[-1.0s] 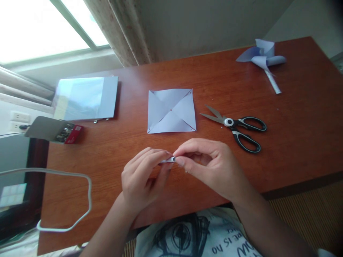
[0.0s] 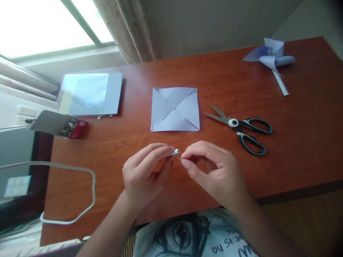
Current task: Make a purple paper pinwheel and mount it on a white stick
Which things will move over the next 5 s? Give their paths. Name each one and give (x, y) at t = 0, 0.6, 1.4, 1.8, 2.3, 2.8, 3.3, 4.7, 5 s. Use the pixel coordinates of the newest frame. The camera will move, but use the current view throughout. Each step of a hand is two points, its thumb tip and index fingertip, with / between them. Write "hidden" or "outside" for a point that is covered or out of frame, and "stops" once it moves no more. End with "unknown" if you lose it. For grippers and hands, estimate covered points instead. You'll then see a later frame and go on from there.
rolled white paper stick: (172, 153) (168, 155) (155, 172) (161, 161) (163, 162) (163, 163) (164, 168) (166, 159) (167, 159)
small metal thumbtack: (181, 158) (178, 156) (164, 167) (164, 169) (166, 170) (167, 171) (167, 175) (170, 163) (169, 165)
left hand: (170, 156)/(175, 154) (168, 160)/(173, 156) (161, 161)/(162, 159) (163, 164)/(163, 163) (163, 164)/(165, 164) (162, 167)/(166, 164) (160, 172)/(165, 169) (166, 171)/(169, 169) (166, 171)/(169, 169)
right hand: (185, 161)/(184, 163) (179, 161)/(181, 164) (164, 171)/(166, 175) (165, 173)/(168, 177) (165, 174)/(168, 177) (169, 173)/(171, 177) (168, 178)/(171, 180) (172, 168)/(174, 173) (171, 167)/(172, 174)

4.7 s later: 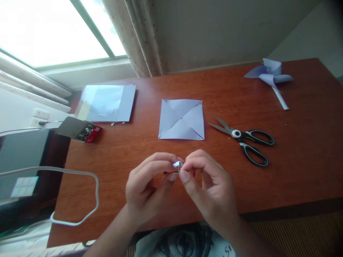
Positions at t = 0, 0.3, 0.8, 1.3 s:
small metal thumbtack: (180, 168) (178, 170) (175, 170) (173, 173)
left hand: (175, 176)/(179, 174) (175, 176)/(178, 174) (169, 173)/(172, 174) (168, 172)/(171, 178)
right hand: (181, 173)/(183, 178) (180, 172)/(181, 179) (214, 157)/(212, 155) (255, 151)/(250, 134)

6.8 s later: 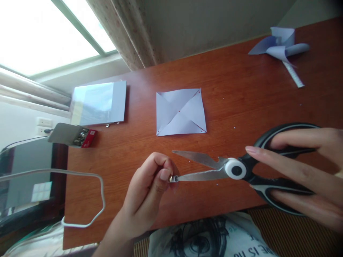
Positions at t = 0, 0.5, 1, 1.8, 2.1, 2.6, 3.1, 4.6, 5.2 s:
rolled white paper stick: (175, 178) (173, 176) (170, 170) (177, 168) (184, 167) (187, 170) (194, 172) stops
small metal thumbtack: (171, 179) (170, 176) (167, 173) (177, 175) (186, 174) (193, 176) (197, 180) (200, 179) (201, 177)
black and white scissors: hidden hidden (241, 141) (239, 124) (245, 122) stops
left hand: (165, 170)/(171, 177) (164, 167)/(170, 175) (159, 167)/(165, 166) (170, 172)/(179, 161) (182, 172)/(188, 162) (184, 176)/(196, 168) (192, 175)/(197, 172) (198, 185)/(198, 184) (196, 181)/(197, 181)

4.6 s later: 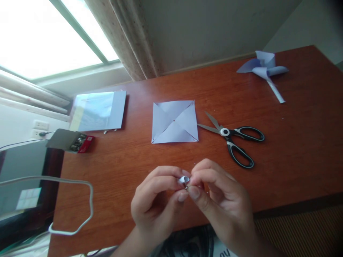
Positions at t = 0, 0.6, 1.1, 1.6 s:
right hand: (188, 190)/(190, 194) (191, 188)/(191, 193) (190, 190)/(191, 194) (246, 148)/(239, 131)

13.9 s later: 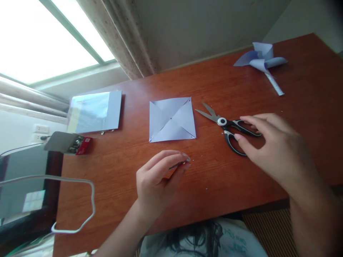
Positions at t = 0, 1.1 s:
rolled white paper stick: (178, 165) (139, 180)
left hand: (185, 164)/(188, 163) (181, 167)/(184, 151)
right hand: (234, 136)/(234, 124) (186, 160)/(188, 167)

